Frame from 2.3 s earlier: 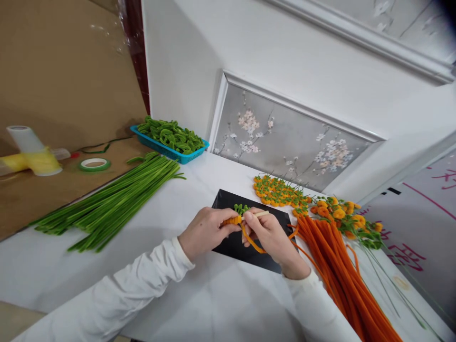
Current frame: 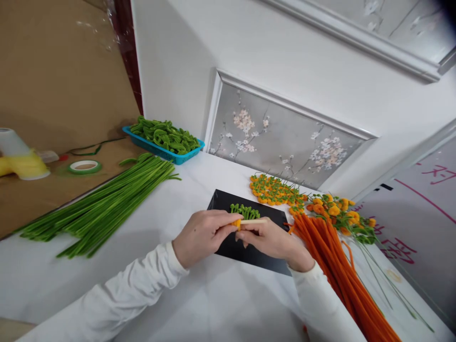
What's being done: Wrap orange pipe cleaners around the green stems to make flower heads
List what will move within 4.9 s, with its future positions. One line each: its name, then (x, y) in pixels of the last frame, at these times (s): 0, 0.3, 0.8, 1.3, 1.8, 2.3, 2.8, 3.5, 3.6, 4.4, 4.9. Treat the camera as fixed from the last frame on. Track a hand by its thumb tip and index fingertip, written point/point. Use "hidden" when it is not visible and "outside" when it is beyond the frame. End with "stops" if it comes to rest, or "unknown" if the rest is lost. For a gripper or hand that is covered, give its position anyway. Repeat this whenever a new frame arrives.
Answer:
thin wooden stick: (248, 221) (246, 222) (241, 219) (263, 203) (256, 202) (250, 201) (258, 205) (266, 205) (266, 203) (258, 196) (260, 199)
orange pipe cleaner: (237, 224) (238, 228) (237, 225) (253, 197) (246, 195) (247, 199) (251, 202) (253, 203) (252, 201) (252, 193) (254, 196)
left hand: (234, 226)/(244, 221) (236, 223)/(240, 223) (231, 221)/(237, 218) (250, 201)/(253, 202) (246, 193)/(249, 190) (245, 199)/(249, 197) (249, 203)/(250, 203) (255, 204)/(259, 201) (255, 203)/(261, 197) (255, 196)/(255, 192) (253, 198)/(255, 199)
right hand: (240, 233)/(244, 244) (242, 242)/(251, 248) (249, 229)/(247, 235) (262, 187)/(258, 188) (252, 206)/(251, 208) (257, 200)/(255, 202) (261, 197)/(258, 199) (259, 206)/(260, 213) (258, 207)/(261, 215) (260, 202)/(257, 205) (264, 198)/(260, 201)

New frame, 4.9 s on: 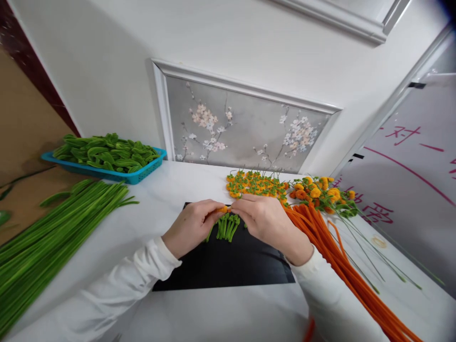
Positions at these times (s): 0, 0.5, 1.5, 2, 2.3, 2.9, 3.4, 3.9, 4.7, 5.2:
thin wooden stick: (232, 211) (235, 215) (241, 223) (240, 220) (240, 219) (242, 223) (236, 208) (233, 206) (242, 215) (234, 205)
orange pipe cleaner: (224, 209) (227, 216) (230, 220) (228, 219) (229, 220) (229, 222) (226, 210) (227, 212) (230, 215) (228, 211)
left hand: (224, 212)/(228, 211) (227, 220)/(225, 217) (230, 225)/(225, 229) (231, 224)/(231, 218) (229, 221)/(236, 211) (233, 228)/(230, 228) (224, 215)/(231, 204) (223, 212)/(229, 204) (228, 218)/(236, 207) (223, 212)/(230, 204)
right hand: (235, 209)/(233, 212) (235, 207)/(235, 211) (235, 213)/(237, 219) (235, 212)/(237, 220) (238, 215)/(238, 224) (236, 210)/(235, 211) (235, 218)/(242, 226) (243, 224)/(242, 227) (241, 208)/(238, 212) (242, 228)/(241, 230)

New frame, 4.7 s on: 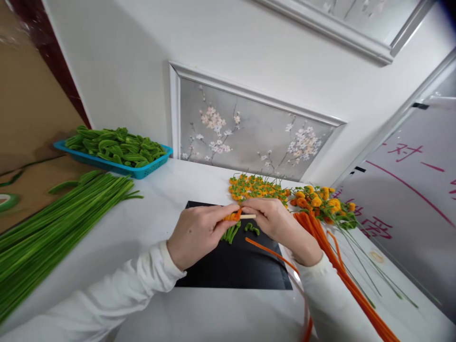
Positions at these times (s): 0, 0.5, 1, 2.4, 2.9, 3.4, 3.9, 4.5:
thin wooden stick: (246, 217) (238, 206) (236, 211) (235, 203) (238, 215) (239, 217) (233, 223) (233, 216)
orange pipe cleaner: (234, 216) (232, 212) (231, 215) (230, 211) (232, 217) (230, 220) (231, 232) (228, 224)
left hand: (233, 219)/(241, 208) (228, 213)/(235, 206) (226, 216)/(232, 210) (226, 210)/(231, 203) (229, 217)/(234, 212) (235, 224)/(237, 224) (236, 222)/(226, 235) (233, 221)/(229, 228)
right hand: (245, 210)/(241, 214) (244, 230)/(243, 232) (250, 218)/(249, 220) (241, 227)/(246, 233) (243, 219)/(247, 223) (240, 217)/(243, 222) (236, 222)/(242, 228) (239, 217)/(232, 210)

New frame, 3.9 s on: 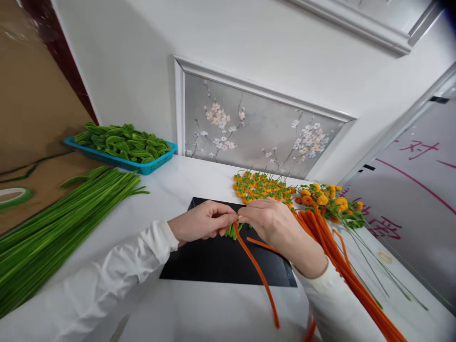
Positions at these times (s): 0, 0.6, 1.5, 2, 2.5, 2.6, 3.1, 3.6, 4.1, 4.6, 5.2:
thin wooden stick: (239, 219) (239, 212) (241, 208) (239, 204) (245, 193) (247, 188) (246, 188) (246, 187) (256, 198) (254, 205) (253, 207)
orange pipe cleaner: (237, 227) (233, 219) (235, 211) (231, 207) (239, 196) (238, 194) (236, 193) (236, 192) (243, 200) (242, 213) (241, 215)
left hand: (242, 218)/(231, 230) (239, 217)/(234, 224) (242, 218)/(236, 226) (236, 212)/(233, 222) (244, 202)/(247, 207) (244, 201)/(247, 201) (237, 196)/(236, 192) (234, 196)/(233, 196) (238, 203)/(241, 201) (247, 209)/(246, 218) (247, 215)/(244, 220)
right hand: (241, 217)/(247, 224) (245, 213)/(238, 206) (239, 212)/(237, 211) (239, 207)/(237, 207) (251, 204)/(251, 213) (253, 203)/(253, 214) (251, 205)/(257, 217) (249, 206)/(251, 216) (248, 197)/(244, 195) (250, 209)/(245, 209) (248, 212)/(244, 213)

